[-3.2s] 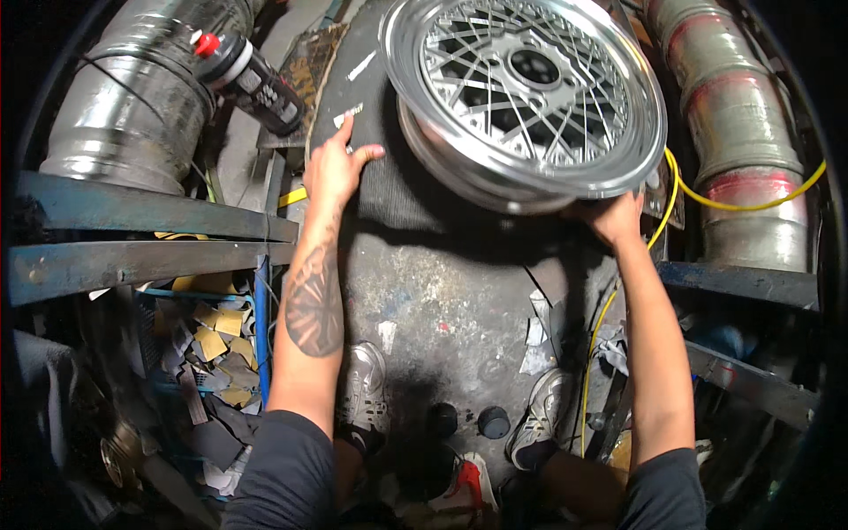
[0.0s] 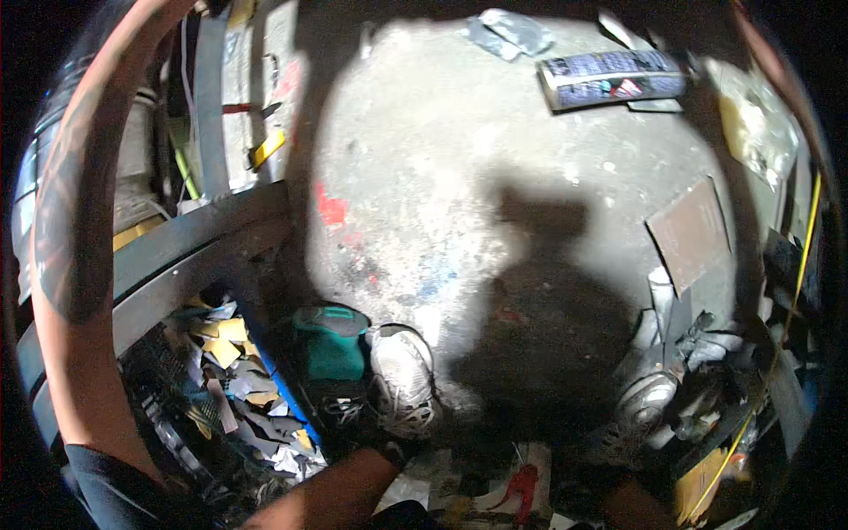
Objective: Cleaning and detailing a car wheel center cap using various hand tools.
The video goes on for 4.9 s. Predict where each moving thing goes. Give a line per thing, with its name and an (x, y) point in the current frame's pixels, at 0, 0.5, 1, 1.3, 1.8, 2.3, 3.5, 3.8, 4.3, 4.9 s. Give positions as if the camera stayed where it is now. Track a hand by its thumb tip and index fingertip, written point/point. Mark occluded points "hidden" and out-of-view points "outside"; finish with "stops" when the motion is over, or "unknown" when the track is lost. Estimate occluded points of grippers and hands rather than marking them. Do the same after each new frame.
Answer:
black round center cap: hidden hidden hidden hidden hidden (336, 158) hidden hidden hidden (511, 382)
work stand with dark mat: hidden hidden hidden hidden hidden outside outside outside (423, 18) (514, 310)

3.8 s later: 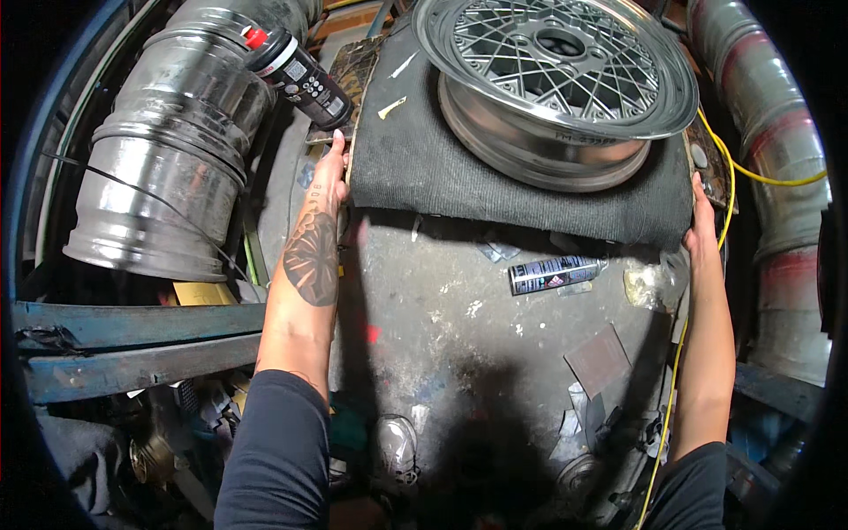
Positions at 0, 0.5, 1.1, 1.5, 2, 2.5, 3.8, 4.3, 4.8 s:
handful of small metal nuts: hidden hidden hidden (422, 445) (453, 482) (469, 483) hidden hidden hidden
work stand with dark mat: (490, 192) (471, 254) (485, 382) (501, 425) stops
chrome mesh-spoke wheel rim: (554, 69) (566, 118) (575, 349) (559, 526) stops
left hand: (342, 135)/(357, 148) (355, 199)/(369, 200) (326, 281)/(333, 280) (420, 430)/(428, 429) (458, 465)/(469, 468) (481, 479)/(488, 476) (485, 486)/(475, 486) (499, 507)/(496, 502) (498, 511)/(496, 505)
right hand: (696, 174)/(677, 175) (711, 231)/(690, 229) (693, 347)/(697, 343) outside/(532, 521) outside outside outside outside outside

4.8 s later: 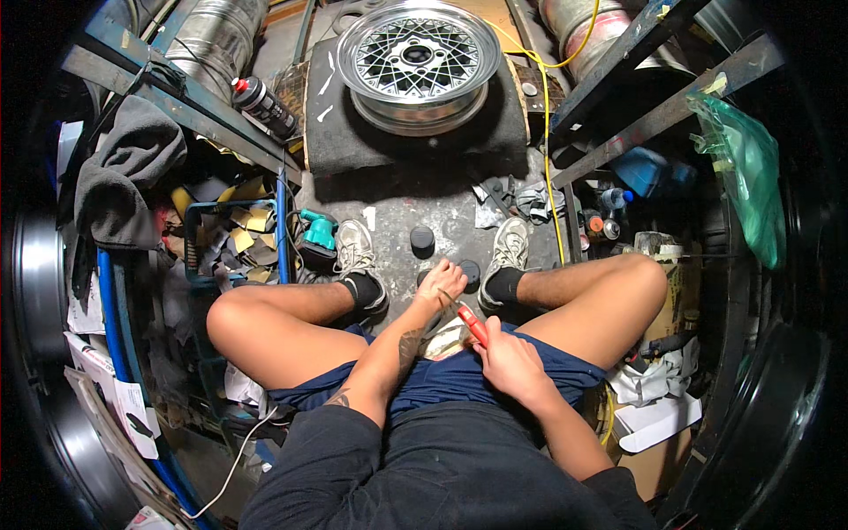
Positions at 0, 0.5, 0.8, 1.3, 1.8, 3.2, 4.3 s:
red air blow gun: (473, 325) (491, 308) (485, 319) (467, 332) (471, 315) (476, 324) (459, 323)
left hand: (458, 286)/(455, 283) (467, 286)/(462, 284) (444, 253)/(450, 261) (431, 249)/(436, 254) (430, 251)/(437, 258) (448, 275)/(446, 276) (422, 258)/(424, 266)
right hand: (481, 346)/(496, 337) (494, 329)/(509, 318) (491, 341)/(506, 330) (474, 351)/(486, 338) (475, 336)/(490, 325) (482, 343)/(496, 331) (464, 340)/(478, 329)

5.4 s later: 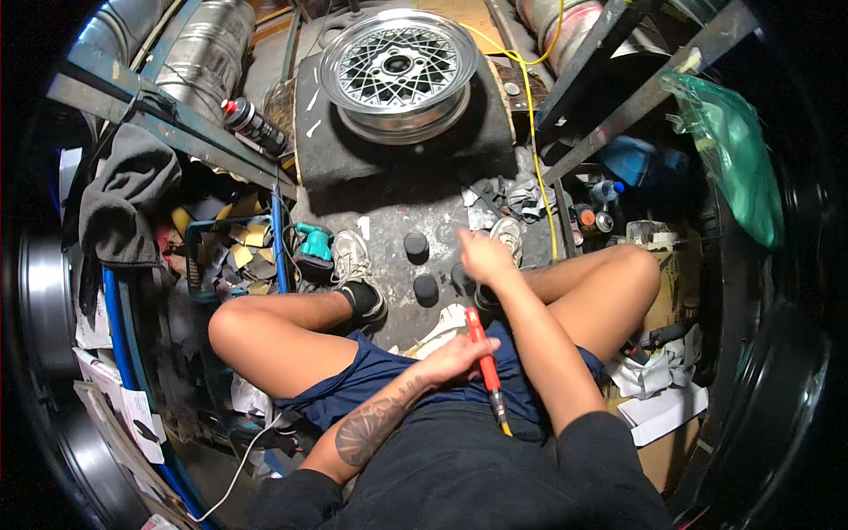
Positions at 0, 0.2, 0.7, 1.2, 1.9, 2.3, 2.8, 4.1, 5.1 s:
red air blow gun: (482, 350) (484, 355) (488, 357) (476, 342) (484, 339) (483, 341) (473, 330) (485, 352) (479, 327)
left hand: (495, 343)/(489, 363) (503, 356)/(498, 370) (504, 362)/(496, 375) (491, 340)/(489, 356) (497, 335)/(494, 356) (496, 337)/(491, 361) (483, 324)/(482, 345) (499, 348)/(494, 371) (489, 319)/(490, 347)
right hand: (466, 255)/(459, 235) (453, 276)/(435, 258) (457, 233)/(443, 229) (460, 233)/(440, 231) (457, 236)/(455, 245) (453, 261)/(448, 236) (445, 268)/(431, 243) (508, 209)/(493, 198) (490, 222)/(470, 226)

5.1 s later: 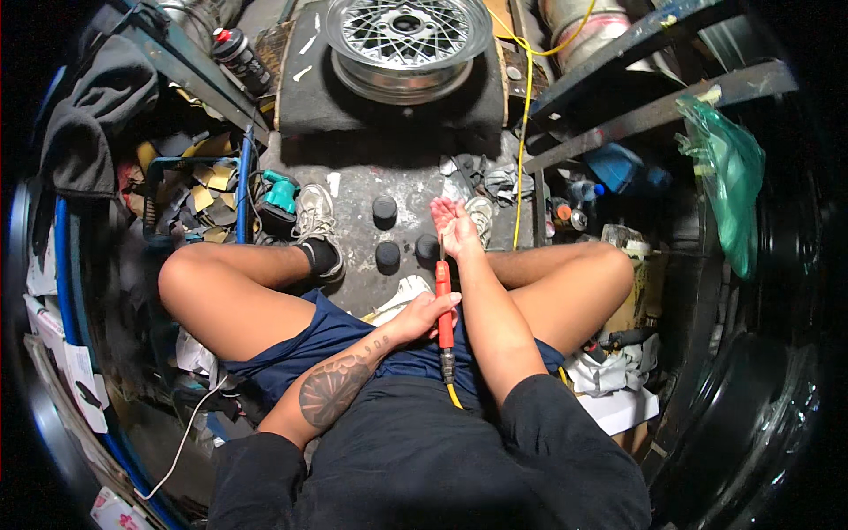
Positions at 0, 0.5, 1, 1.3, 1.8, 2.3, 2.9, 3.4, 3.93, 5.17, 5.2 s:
left hand: (456, 295)/(452, 324) (467, 305)/(460, 337) (462, 303)/(454, 333) (462, 302)/(453, 332) (453, 294)/(445, 323) (462, 302)/(451, 332) (456, 297)/(449, 327) (455, 294)/(448, 323) (463, 305)/(453, 334) (459, 311)/(453, 330) (460, 312)/(454, 332)
right hand: (464, 198)/(443, 199) (460, 199)/(439, 209) (426, 234)/(432, 232) (430, 232)/(428, 199) (424, 229)/(426, 199) (464, 193)/(443, 184) (465, 191)/(441, 180) (458, 193)/(434, 184) (447, 197)/(431, 191) (461, 182)/(422, 172) (461, 182)/(423, 172)

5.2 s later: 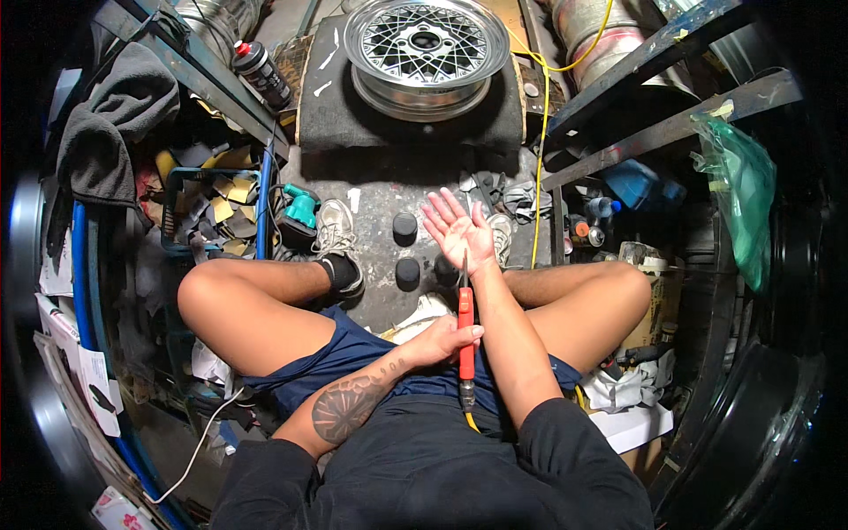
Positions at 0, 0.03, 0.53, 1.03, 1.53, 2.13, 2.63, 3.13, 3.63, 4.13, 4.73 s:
red air blow gun: (466, 330) (466, 331) (469, 337) (463, 337) (454, 345) (463, 354) (481, 347) (478, 342) (468, 326) (466, 299) (460, 321)
left hand: (480, 328)/(473, 348) (481, 330)/(474, 349) (485, 337)/(476, 354) (478, 340)/(467, 352) (473, 351)/(463, 357) (481, 364)/(474, 365) (499, 351)/(479, 368) (494, 345)/(474, 362) (484, 322)/(470, 349) (463, 300)/(459, 323) (396, 234)/(404, 237)
right hand: (482, 200)/(443, 190) (482, 199)/(445, 189) (455, 230)/(445, 193) (450, 227)/(442, 192) (485, 223)/(444, 168) (469, 198)/(438, 170) (460, 205)/(448, 195) (449, 235)/(444, 211) (463, 217)/(444, 216) (460, 259)/(444, 272) (452, 329)/(461, 299)

